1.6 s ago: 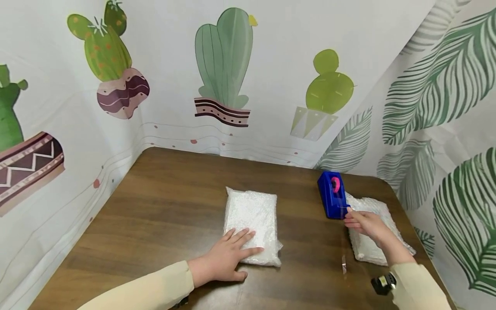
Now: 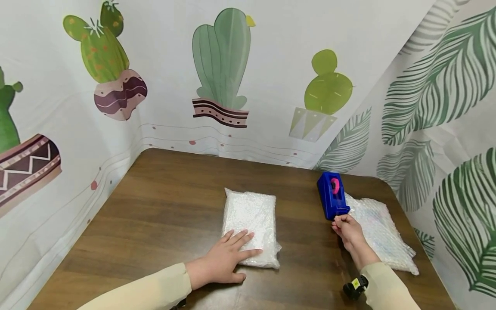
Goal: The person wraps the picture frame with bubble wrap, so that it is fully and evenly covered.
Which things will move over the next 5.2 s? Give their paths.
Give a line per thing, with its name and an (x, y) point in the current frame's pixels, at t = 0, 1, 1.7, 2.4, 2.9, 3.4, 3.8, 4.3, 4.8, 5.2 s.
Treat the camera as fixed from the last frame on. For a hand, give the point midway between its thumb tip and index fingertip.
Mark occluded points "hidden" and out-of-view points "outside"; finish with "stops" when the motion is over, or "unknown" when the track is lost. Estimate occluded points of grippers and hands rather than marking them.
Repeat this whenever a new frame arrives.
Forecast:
strip of clear tape: (341, 251) (342, 256) (285, 198) (250, 230) (247, 230) (244, 228) hidden hidden hidden hidden
right hand: (336, 220) (325, 215) (288, 199) (236, 229) (232, 232) (234, 230) (237, 228) (246, 217) (246, 214) (257, 215)

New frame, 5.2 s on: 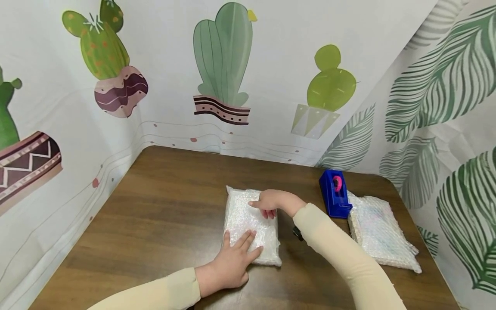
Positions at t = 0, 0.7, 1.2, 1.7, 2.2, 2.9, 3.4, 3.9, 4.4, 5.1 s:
right hand: (258, 213) (263, 218) (273, 215) (274, 204) (272, 204) (277, 200) stops

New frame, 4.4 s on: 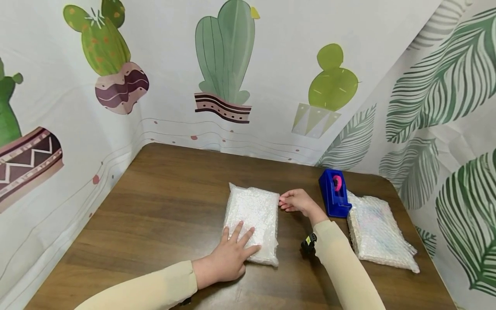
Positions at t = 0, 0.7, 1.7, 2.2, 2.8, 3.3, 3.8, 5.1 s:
white bubble-wrapped picture frame: (252, 225) (252, 225) (252, 225) (251, 224) (250, 223) (250, 223) (255, 222) (301, 199)
left hand: (253, 257) (254, 258) (259, 255) (252, 241) (223, 236) (226, 240) (229, 240) (276, 213)
right hand: (280, 200) (279, 201) (274, 213) (275, 233) (275, 234) (275, 234) (278, 233) (326, 211)

